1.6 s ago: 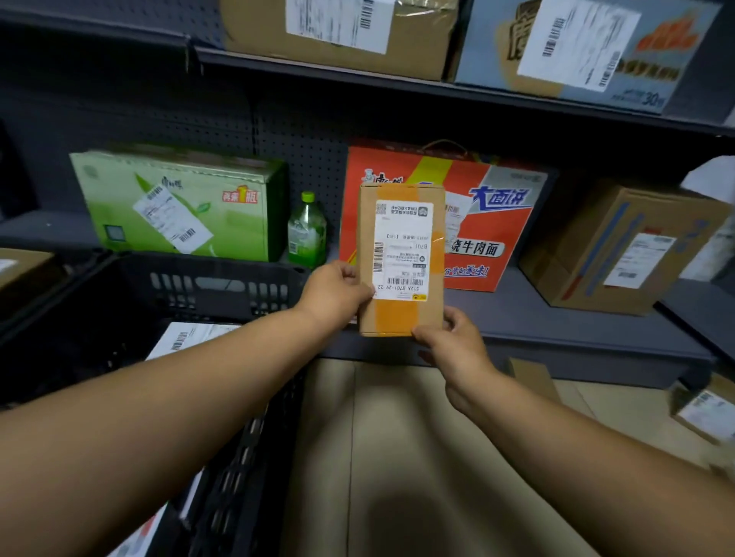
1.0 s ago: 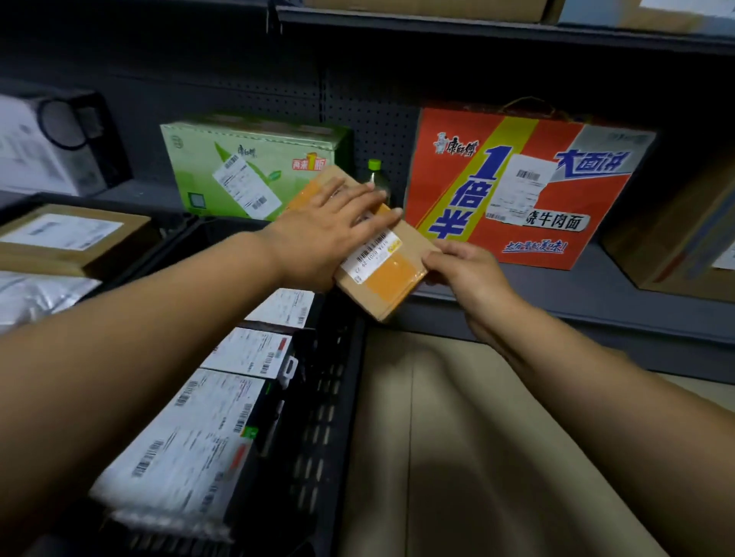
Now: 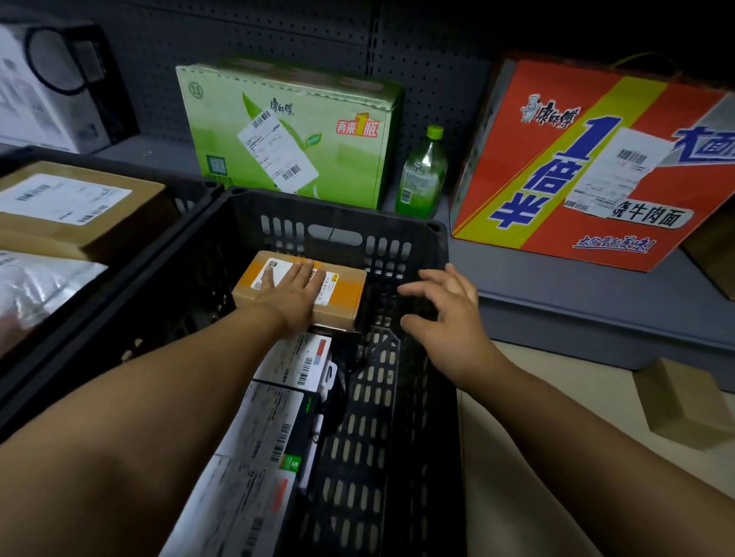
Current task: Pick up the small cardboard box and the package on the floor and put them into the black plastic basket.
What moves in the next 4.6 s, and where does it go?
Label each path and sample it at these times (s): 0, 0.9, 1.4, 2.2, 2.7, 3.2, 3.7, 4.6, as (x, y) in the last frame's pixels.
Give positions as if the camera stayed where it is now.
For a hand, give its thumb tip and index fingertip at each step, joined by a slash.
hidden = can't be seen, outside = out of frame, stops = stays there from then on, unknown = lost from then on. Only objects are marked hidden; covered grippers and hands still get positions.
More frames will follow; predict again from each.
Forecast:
left hand: (309, 313)/(321, 264) (335, 317)/(343, 256) (638, 335)/(657, 253) outside outside outside outside (704, 396)/outside
right hand: (405, 311)/(396, 286) (444, 305)/(447, 266) outside/(714, 364) outside outside outside outside outside

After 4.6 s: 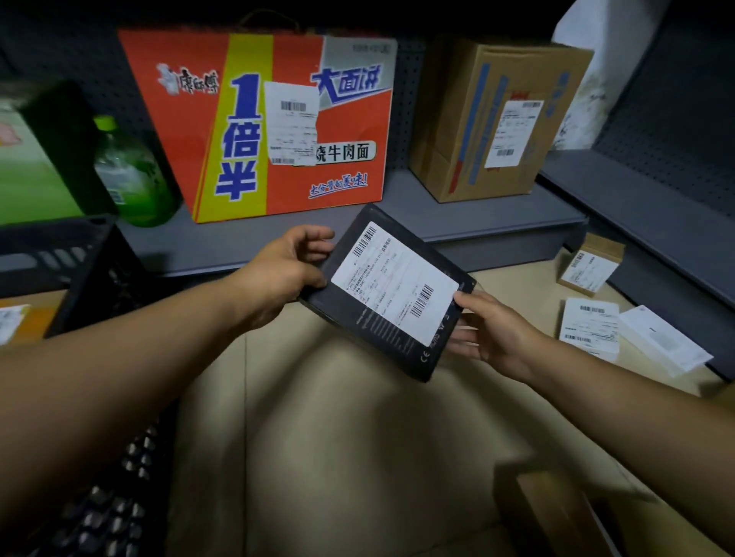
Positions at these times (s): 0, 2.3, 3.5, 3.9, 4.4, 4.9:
black product box: (388, 291) outside outside stops
left hand: (321, 285)/(333, 238) outside (77, 302)/(67, 212) (380, 347)/(398, 288) (583, 446)/(617, 395) (577, 411)/(593, 361)
right hand: (448, 297)/(443, 296) outside (141, 241)/(89, 196) (460, 292)/(429, 277) (734, 426)/(704, 406) (639, 384)/(636, 373)

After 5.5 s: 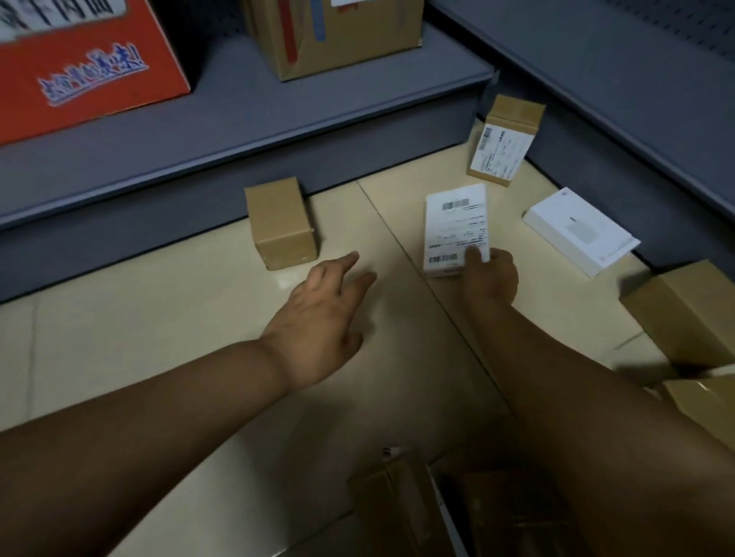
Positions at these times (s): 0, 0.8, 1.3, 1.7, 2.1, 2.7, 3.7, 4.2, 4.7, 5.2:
white package covered by a shipping label: (456, 229) (11, 379) hidden hidden outside outside hidden hidden hidden hidden
left hand: (361, 330)/(376, 262) (68, 429)/(47, 289) unknown
right hand: (475, 246)/(486, 251) (126, 320)/(139, 312) unknown

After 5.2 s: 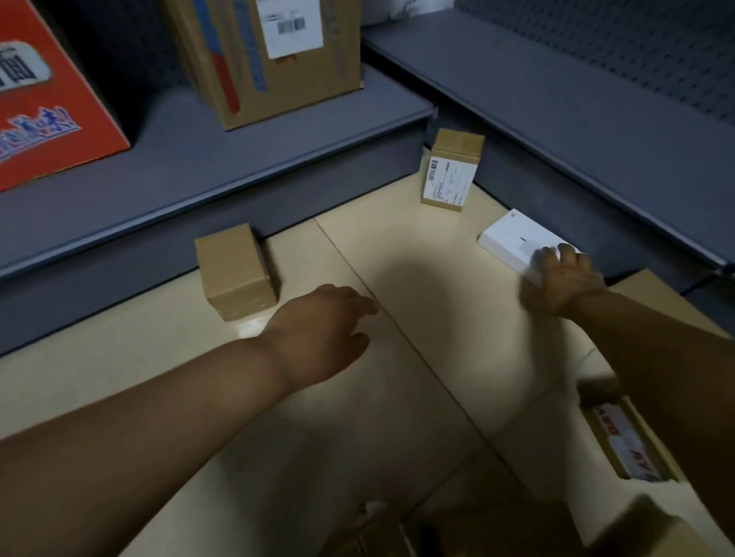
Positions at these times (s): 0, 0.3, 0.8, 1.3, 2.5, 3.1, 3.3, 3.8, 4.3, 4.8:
white product box with small logo: (531, 248) (525, 254) (446, 280) (144, 405) hidden hidden hidden hidden hidden hidden
left hand: (372, 324)/(388, 290) (374, 331)/(388, 301) (335, 339)/(348, 303) (114, 369)/(129, 358) unknown
right hand: (525, 285)/(543, 254) (507, 291)/(534, 262) (447, 332)/(473, 289) (242, 445)/(238, 369) outside unknown

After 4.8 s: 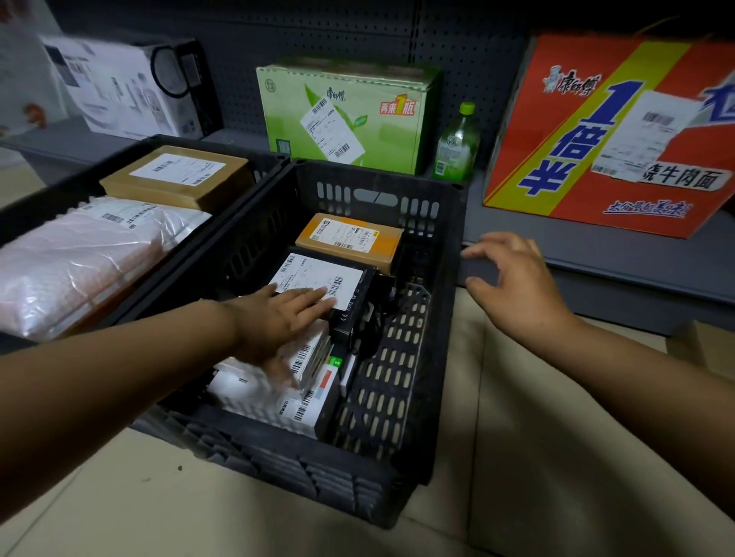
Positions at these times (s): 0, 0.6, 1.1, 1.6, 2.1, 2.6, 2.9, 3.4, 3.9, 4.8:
brown cardboard box with wraparound label: outside outside outside outside (717, 437) (686, 408) (663, 374) (580, 217) (422, 164) (400, 293)
left hand: (296, 383)/(334, 292) (654, 386)/(705, 335) outside (731, 511)/outside outside (691, 445)/(680, 320) (624, 399)/(660, 295) (492, 192)/(496, 178) (447, 135)/(359, 160) (425, 282)/(409, 241)
right hand: (469, 275)/(461, 252) outside/(714, 344) outside outside (733, 497)/outside outside (706, 455)/outside (586, 286)/(647, 207) (441, 244)/(475, 156) (416, 221)/(439, 211)

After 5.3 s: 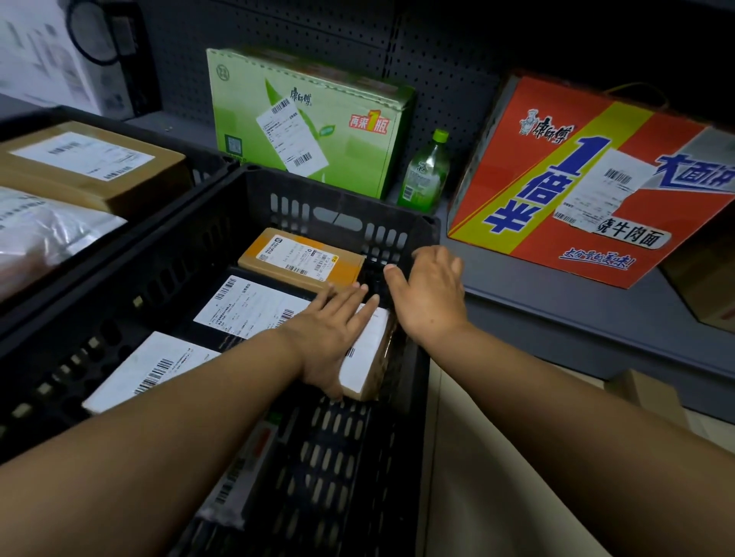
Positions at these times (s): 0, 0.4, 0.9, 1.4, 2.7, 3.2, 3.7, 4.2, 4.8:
brown cardboard box with wraparound label: (358, 350) (357, 376) (356, 362) (355, 364) (330, 355) stops
small plain brown cardboard box: (647, 396) (647, 396) (647, 396) (647, 396) (642, 409) (595, 401) (544, 365) (545, 341) (536, 330)
left hand: (349, 393)/(377, 292) (347, 419)/(386, 333) (353, 374)/(369, 333) (353, 377)/(371, 333) (545, 384)/(594, 347) (537, 397)/(574, 367) (577, 362)/(539, 340) (579, 362)/(548, 289) (576, 342)/(555, 289)
right hand: (390, 260)/(412, 253) (389, 260)/(412, 254) (390, 261)/(410, 256) (398, 264)/(415, 252) (661, 422)/(683, 420) (607, 414)/(647, 409) (587, 424)/(620, 364) (677, 367)/(620, 373) (674, 356)/(635, 354)

